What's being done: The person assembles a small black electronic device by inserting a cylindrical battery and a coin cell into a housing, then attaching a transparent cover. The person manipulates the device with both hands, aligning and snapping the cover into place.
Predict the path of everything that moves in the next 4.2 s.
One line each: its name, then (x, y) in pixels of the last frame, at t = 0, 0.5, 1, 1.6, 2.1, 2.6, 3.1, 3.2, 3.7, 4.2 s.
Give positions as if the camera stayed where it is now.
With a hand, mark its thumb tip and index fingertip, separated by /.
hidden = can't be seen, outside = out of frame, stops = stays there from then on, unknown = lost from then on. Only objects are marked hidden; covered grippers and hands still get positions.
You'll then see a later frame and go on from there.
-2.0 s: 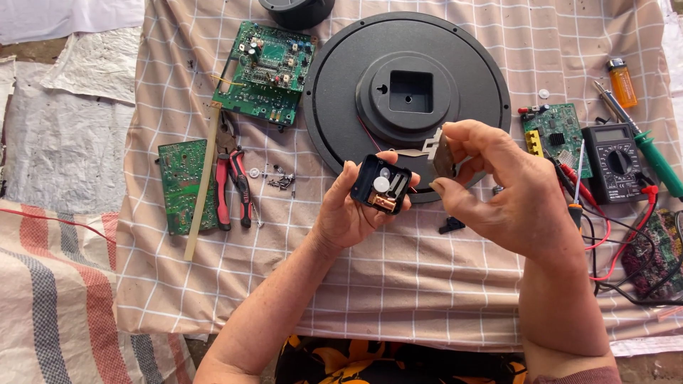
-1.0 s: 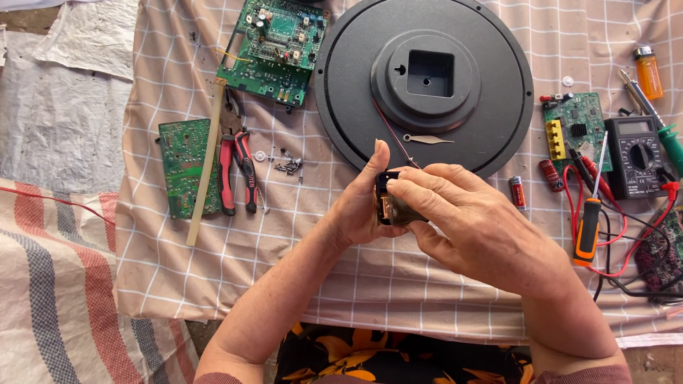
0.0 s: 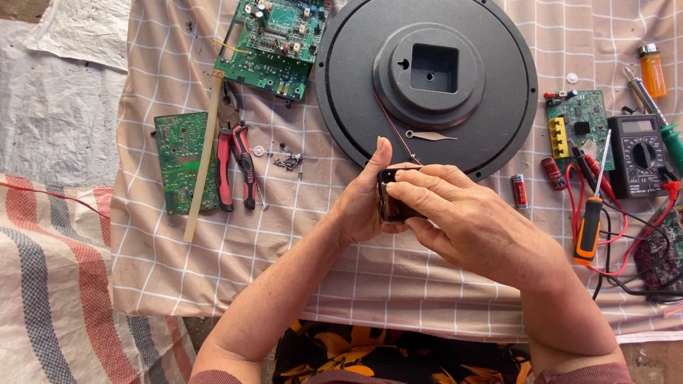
black clock movement housing: (391, 194) (394, 185) (400, 171) (398, 162) (402, 160) (416, 144) (413, 145) (414, 146) (418, 142) (420, 144)
smoky transparent plastic cover: (401, 203) (400, 194) (408, 180) (400, 170) (404, 169) (417, 153) (414, 154) (415, 154) stops
left hand: (379, 140)/(417, 176) (368, 146)/(425, 174) (407, 173)/(419, 178) (407, 162)/(409, 140) (418, 171)/(412, 139) (409, 161)/(407, 157) (404, 158)/(405, 162) stops
right hand: (404, 218)/(388, 188) (408, 212)/(396, 186) (411, 199)/(413, 162) (409, 185)/(403, 153) (405, 183)/(406, 159) (419, 170)/(423, 152) stops

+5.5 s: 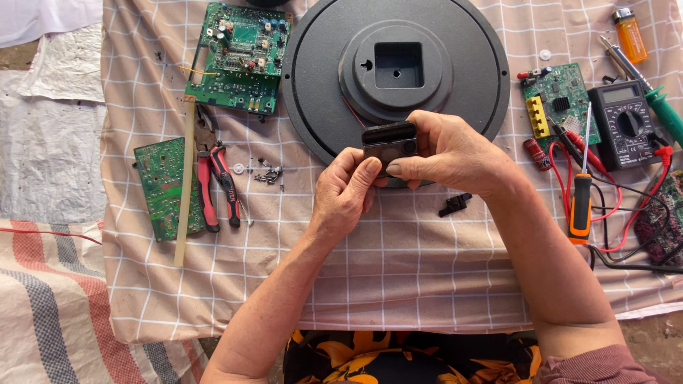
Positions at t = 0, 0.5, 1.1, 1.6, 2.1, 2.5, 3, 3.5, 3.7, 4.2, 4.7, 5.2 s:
black clock movement housing: (390, 145) (390, 143) (400, 139) (397, 138) (394, 140) (392, 139) (389, 139) (381, 142) (367, 138) stops
smoky transparent plastic cover: (391, 154) (393, 152) (403, 148) (400, 146) (396, 149) (393, 147) (390, 148) (383, 150) (370, 145) stops
left hand: (375, 161)/(380, 167) (346, 152)/(379, 162) (377, 174)/(383, 159) (379, 170)/(378, 158) (380, 166)/(377, 159) (377, 161)/(377, 155) (371, 161)/(374, 158) (365, 155)/(368, 156) (347, 147)/(356, 153) (342, 144)/(352, 152) (344, 145)/(352, 150) (346, 147)/(353, 152)
right hand: (387, 175)/(395, 153) (392, 164)/(395, 147) (414, 156)/(400, 138) (407, 157)/(399, 141) (394, 163)/(395, 143) (392, 159)/(398, 141) (387, 162)/(397, 143) (377, 167)/(393, 150) (367, 176)/(379, 148) (361, 177)/(368, 157) (374, 156)/(387, 156) (373, 151)/(387, 158)

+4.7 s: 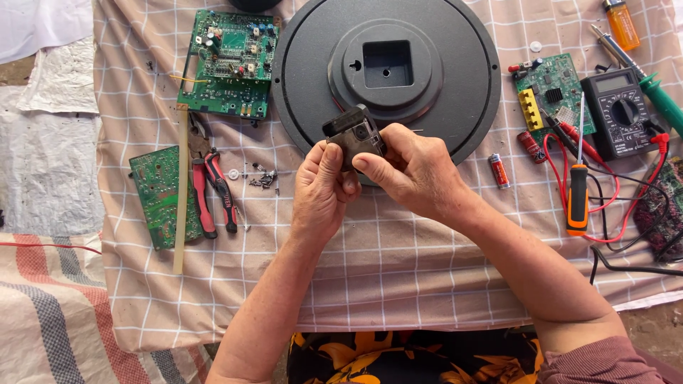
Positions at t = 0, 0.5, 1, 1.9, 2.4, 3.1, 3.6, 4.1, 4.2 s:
black clock movement housing: (354, 135) (355, 139) (365, 144) (392, 121) (381, 133) (376, 138) (371, 144) (384, 129) (381, 130)
smoky transparent plastic cover: (356, 143) (357, 145) (366, 152) (392, 131) (381, 142) (375, 148) (371, 153) (384, 139) (382, 139)
left hand: (334, 147)/(343, 151) (336, 149)/(344, 153) (350, 153)/(353, 156) (348, 157)/(365, 152) (366, 163)/(367, 166) (347, 155)/(355, 149) (346, 154)/(353, 152) (358, 159)/(361, 146) (363, 158)/(364, 147)
right hand: (364, 157)/(378, 156) (363, 152)/(377, 158) (359, 144)/(374, 156) (398, 113)/(402, 138) (380, 128)/(392, 151) (374, 138)/(388, 160) (361, 142)/(376, 160) (380, 129)/(394, 149) (378, 129)/(390, 148)

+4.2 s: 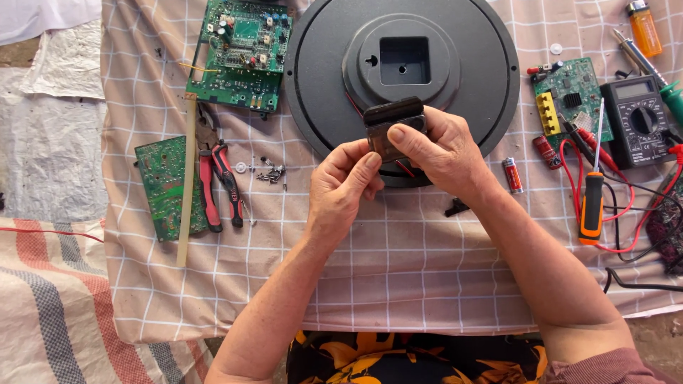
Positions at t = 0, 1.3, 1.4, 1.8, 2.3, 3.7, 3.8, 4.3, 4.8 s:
black clock movement housing: (395, 128) (382, 140) (383, 137) (384, 139) (366, 128) (387, 141) (386, 142) (380, 147) (390, 136)
smoky transparent plastic cover: (395, 138) (383, 148) (384, 146) (385, 147) (368, 137) (388, 150) (386, 151) (381, 154) (390, 145)
left hand: (375, 156)/(376, 145) (365, 152)/(370, 146) (367, 150)/(372, 144) (374, 161)/(375, 157) (353, 149)/(362, 147) (379, 163)/(375, 159) (365, 155)/(372, 154) (359, 152)/(364, 149) (380, 163)/(377, 157)
right hand: (391, 127)/(403, 147) (378, 143)/(391, 149) (380, 142)/(391, 148) (383, 137)/(393, 152) (448, 83)/(415, 128) (382, 143)/(391, 153) (381, 146)/(389, 154) (374, 149)/(385, 156) (386, 137)/(393, 148)

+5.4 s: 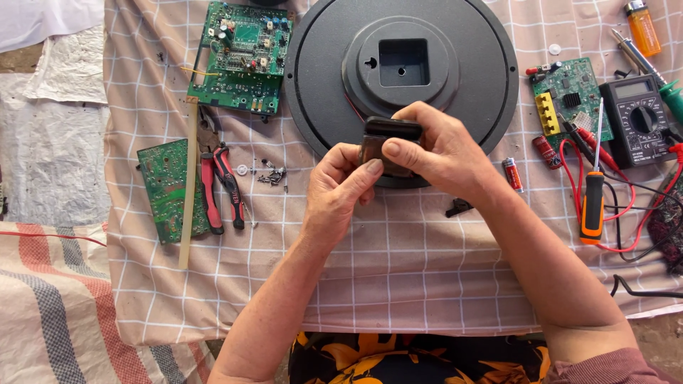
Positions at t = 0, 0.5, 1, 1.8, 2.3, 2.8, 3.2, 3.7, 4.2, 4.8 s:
black clock movement housing: (390, 145) (380, 151) (387, 151) (391, 150) (403, 157) (400, 158) (403, 162) (404, 165) (399, 165) (410, 179)
smoky transparent plastic cover: (386, 154) (381, 159) (385, 159) (390, 158) (403, 165) (401, 166) (404, 169) (404, 172) (395, 170) (407, 184)
left hand: (378, 164)/(372, 159) (376, 158)/(368, 150) (386, 160)/(374, 144) (390, 170)/(377, 156) (398, 179)/(388, 166) (395, 178)/(385, 168) (395, 180)/(386, 172) (395, 182)/(386, 175) (394, 176)/(384, 172) (362, 154)/(401, 177)
right hand: (386, 147)/(389, 135) (385, 155)/(391, 145) (389, 161)/(388, 141) (398, 170)/(396, 137) (391, 174)/(390, 144) (390, 171)/(388, 149) (389, 181)/(383, 156) (387, 186)/(383, 161) (397, 159)/(385, 140) (406, 169)/(393, 147)

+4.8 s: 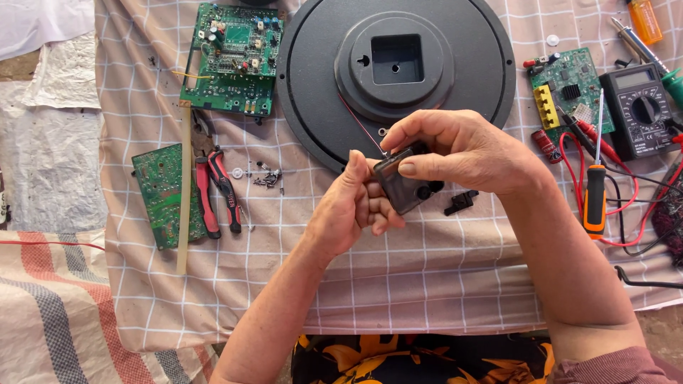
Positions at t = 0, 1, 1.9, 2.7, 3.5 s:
black clock movement housing: (407, 179) (409, 181) (394, 173) (364, 160) (347, 154)
smoky transparent plastic cover: (403, 185) (406, 191) (397, 179) (417, 149) (417, 149)
left hand: (357, 155)/(397, 177) (373, 175)/(409, 160) (365, 175)/(398, 152) (333, 160)/(383, 152) (316, 158)/(368, 146)
right hand: (401, 170)/(387, 147) (396, 186)/(386, 145) (378, 214)/(377, 156) (417, 105)/(428, 98) (434, 161)/(406, 119)

